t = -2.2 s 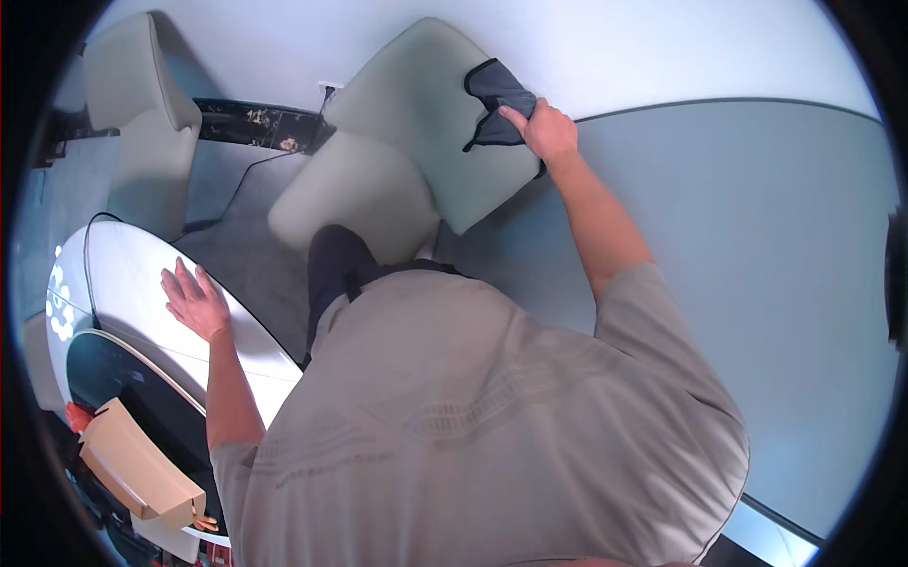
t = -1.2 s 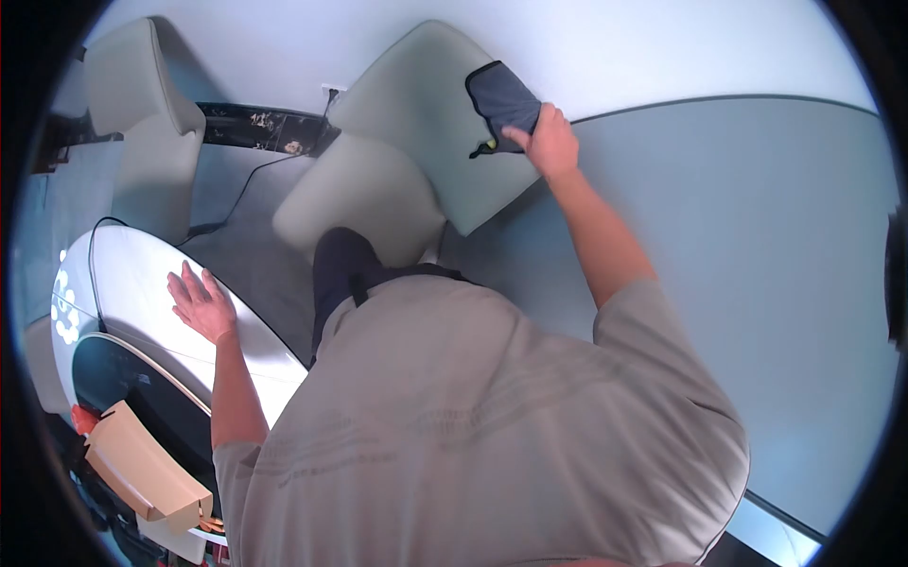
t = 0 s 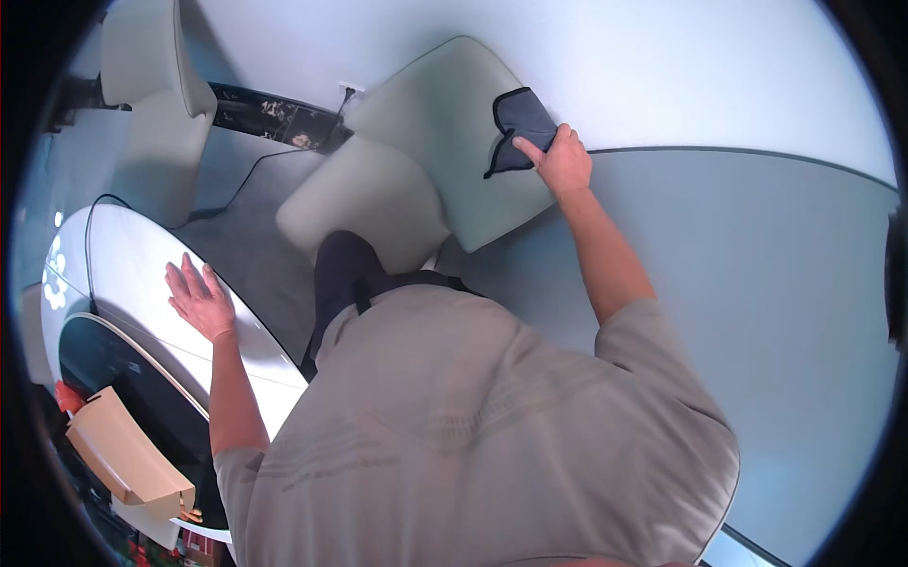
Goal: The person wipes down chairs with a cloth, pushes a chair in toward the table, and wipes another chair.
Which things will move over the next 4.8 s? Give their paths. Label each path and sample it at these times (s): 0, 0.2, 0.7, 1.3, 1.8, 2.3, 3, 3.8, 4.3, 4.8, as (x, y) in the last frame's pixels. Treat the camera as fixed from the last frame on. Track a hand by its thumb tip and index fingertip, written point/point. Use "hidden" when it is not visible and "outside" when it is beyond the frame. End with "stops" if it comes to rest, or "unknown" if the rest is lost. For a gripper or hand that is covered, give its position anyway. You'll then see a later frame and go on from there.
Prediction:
gray and yellow cleaning cloth: (521, 129) (520, 125) (526, 119) (540, 156) (533, 147) (522, 130) (460, 72) (458, 73) (434, 76) (390, 100)
right hand: (516, 142)/(559, 138) (515, 133)/(555, 133) (526, 139)/(558, 119) (536, 174)/(573, 162) (528, 157)/(565, 148) (519, 103)/(546, 112) (416, 55)/(436, 38) (390, 83)/(402, 66) (436, 90)/(418, 55) (366, 121)/(375, 98)

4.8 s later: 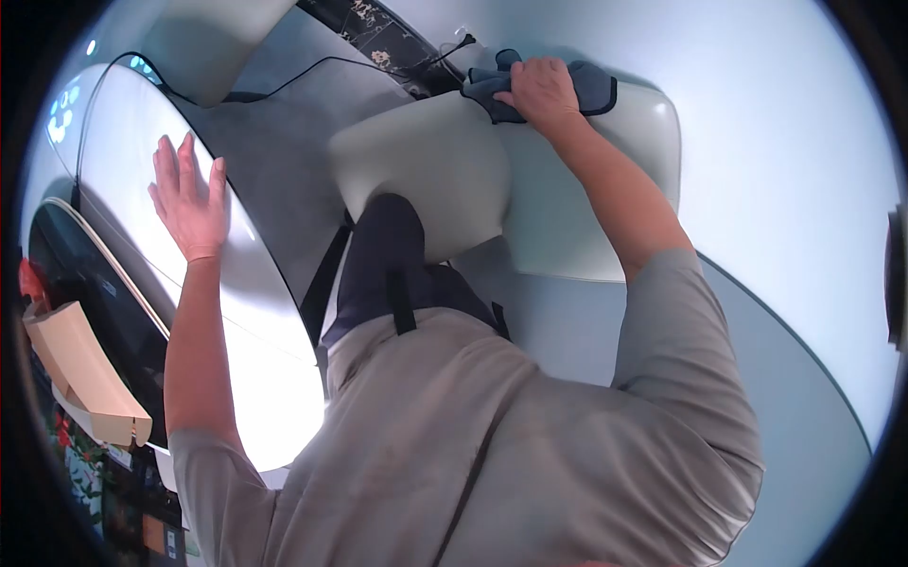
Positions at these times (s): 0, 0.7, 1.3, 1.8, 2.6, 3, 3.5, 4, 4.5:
gray and yellow cleaning cloth: (539, 89) (449, 99) (518, 138) (651, 233) (631, 160) (633, 239) (646, 184) (632, 249) (519, 245)
left hand: (218, 159)/(191, 130) (229, 162)/(203, 130) (219, 168)/(196, 139) (198, 160)/(190, 135) (208, 155)/(190, 127) (204, 150)/(197, 123) (198, 147)/(195, 121) (187, 155)/(195, 127) (208, 159)/(190, 133)
right hand: (500, 96)/(524, 77) (437, 122)/(440, 98) (544, 147)/(529, 119) (663, 254)/(658, 227) (649, 147)/(657, 107) (657, 281)/(656, 251) (669, 176)/(670, 134) (650, 294)/(641, 264) (520, 279)/(514, 261)

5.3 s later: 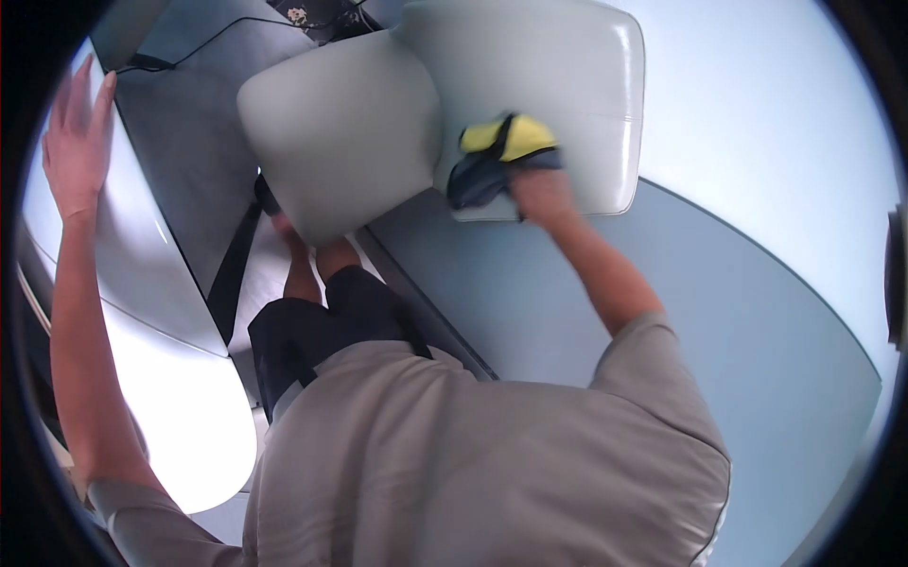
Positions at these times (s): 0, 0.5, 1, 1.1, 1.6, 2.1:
gray and yellow cleaning cloth: (502, 157) (512, 77) (488, 44) (488, 100) (451, 54) (435, 67)
right hand: (517, 181)/(517, 172) (531, 120)/(507, 93) (513, 94)/(486, 71) (520, 118)/(500, 109) (474, 68)/(464, 56) (456, 98)/(453, 84)

